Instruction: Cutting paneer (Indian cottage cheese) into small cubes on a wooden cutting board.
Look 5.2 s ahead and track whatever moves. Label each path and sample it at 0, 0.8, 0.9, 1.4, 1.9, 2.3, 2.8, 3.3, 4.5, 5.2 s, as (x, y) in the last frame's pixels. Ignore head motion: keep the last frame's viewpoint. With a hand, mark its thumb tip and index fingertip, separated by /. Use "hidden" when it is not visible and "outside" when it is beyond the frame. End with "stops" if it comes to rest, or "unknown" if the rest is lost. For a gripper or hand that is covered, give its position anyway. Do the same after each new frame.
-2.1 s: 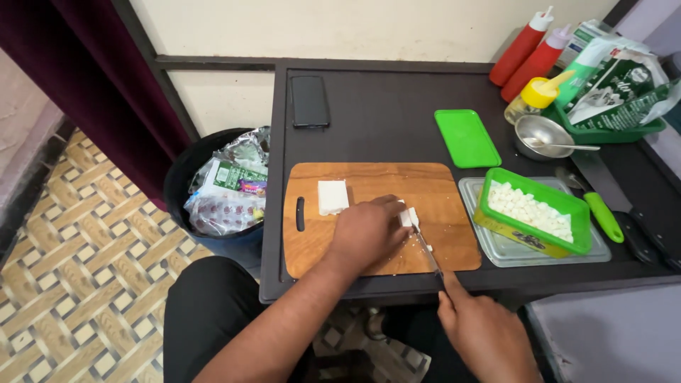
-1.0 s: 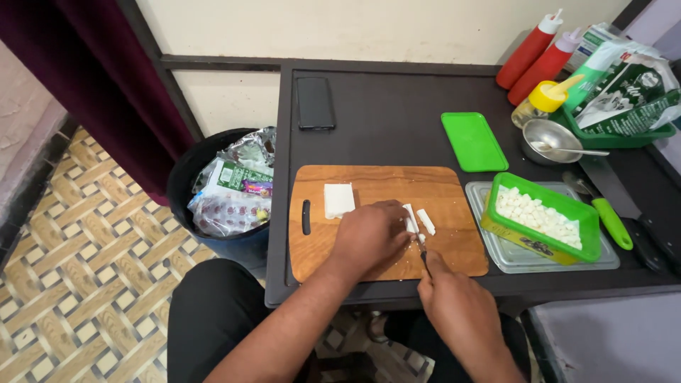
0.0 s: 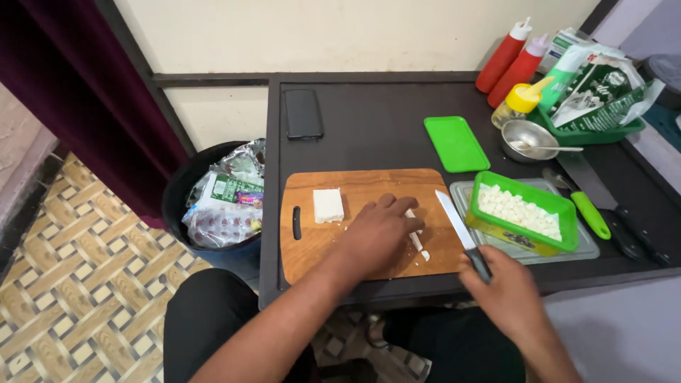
small knife with black handle: (463, 234) (517, 183) (465, 194) (436, 197) (446, 208) (417, 265) (404, 232) (396, 230) (404, 240) (397, 233)
white paneer strip: (415, 239) (399, 219) (399, 219) (390, 230) (391, 216) (382, 209) (383, 202) stops
white paneer strip: (391, 229) (378, 232) (377, 233) (370, 233) (363, 234) stops
left hand: (402, 239)/(418, 222) (372, 236)/(368, 234) (371, 238)/(370, 232) (397, 227)/(395, 225) (378, 208)/(382, 204) (367, 202)/(369, 199) (379, 207)/(379, 202) (378, 206)/(378, 202) (377, 207)/(375, 203) (373, 205)/(372, 204)
right hand: (460, 271)/(469, 253) (494, 211)/(510, 209) (451, 225)/(469, 223) (424, 228)/(441, 219) (437, 231)/(448, 226) (426, 287)/(431, 266) (407, 257)/(414, 234) (399, 252)/(403, 227) (408, 268)/(413, 243) (402, 259)/(404, 230)

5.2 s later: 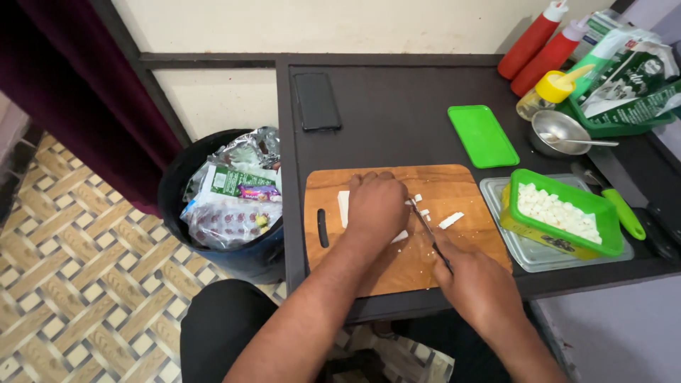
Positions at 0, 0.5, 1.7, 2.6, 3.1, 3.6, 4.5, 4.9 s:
small knife with black handle: (430, 235) (427, 235) (420, 234) (419, 233) (438, 250) (438, 260) (436, 270) (428, 262)
left hand: (401, 205)/(400, 203) (395, 206)/(396, 204) (394, 205)/(395, 202) (387, 205)/(390, 204) (399, 206)/(399, 201) (406, 235)/(398, 224) (401, 234)/(399, 228) (399, 237)/(397, 229)
right hand: (438, 264)/(437, 232) (437, 265)/(437, 232) (428, 259)/(428, 232) (426, 261)/(428, 236) (454, 283)/(449, 251) (449, 291)/(454, 262) (451, 302)/(450, 270) (438, 291)/(439, 260)

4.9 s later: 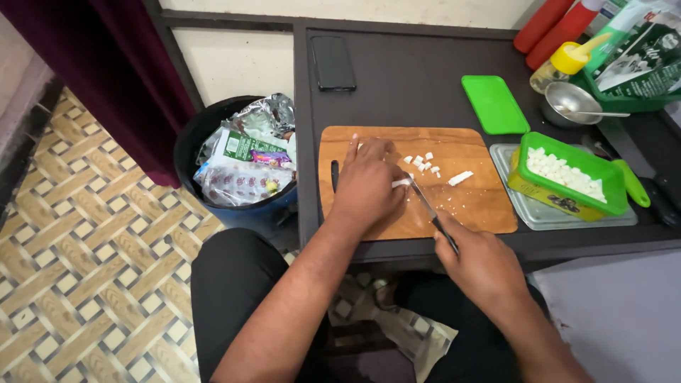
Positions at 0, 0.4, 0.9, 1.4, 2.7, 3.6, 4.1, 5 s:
small knife with black handle: (431, 212) (429, 215) (425, 213) (424, 219) (436, 216) (427, 228) (418, 217) (415, 213)
left hand: (406, 187)/(404, 180) (406, 187)/(402, 182) (403, 188)/(399, 181) (400, 188)/(397, 182) (399, 188)/(394, 183) (394, 192)/(389, 186) stops
right hand: (439, 238)/(441, 212) (437, 242)/(438, 216) (435, 239)/(436, 215) (431, 245)/(431, 219) (443, 247)/(446, 219) (437, 257)/(439, 229) (424, 241)/(427, 216) (422, 240)/(426, 218)

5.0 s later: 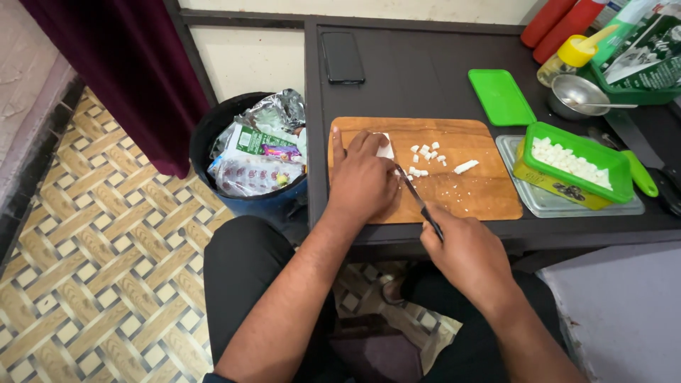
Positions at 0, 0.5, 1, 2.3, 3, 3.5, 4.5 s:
small knife with black handle: (418, 200) (432, 210) (473, 189) (446, 208) (434, 220) (431, 211) (430, 209)
white paneer strip: (466, 166) (466, 166) (466, 166) (406, 184) (399, 185) stops
left hand: (395, 179)/(392, 175) (402, 177)/(397, 174) (433, 172)/(443, 155) (410, 192)/(402, 179) stops
right hand: (425, 226)/(429, 206) (445, 247)/(444, 222) (485, 213)/(480, 191) (453, 234)/(456, 212) (444, 244)/(445, 219) (438, 236)/(441, 214) (439, 238)/(441, 217)

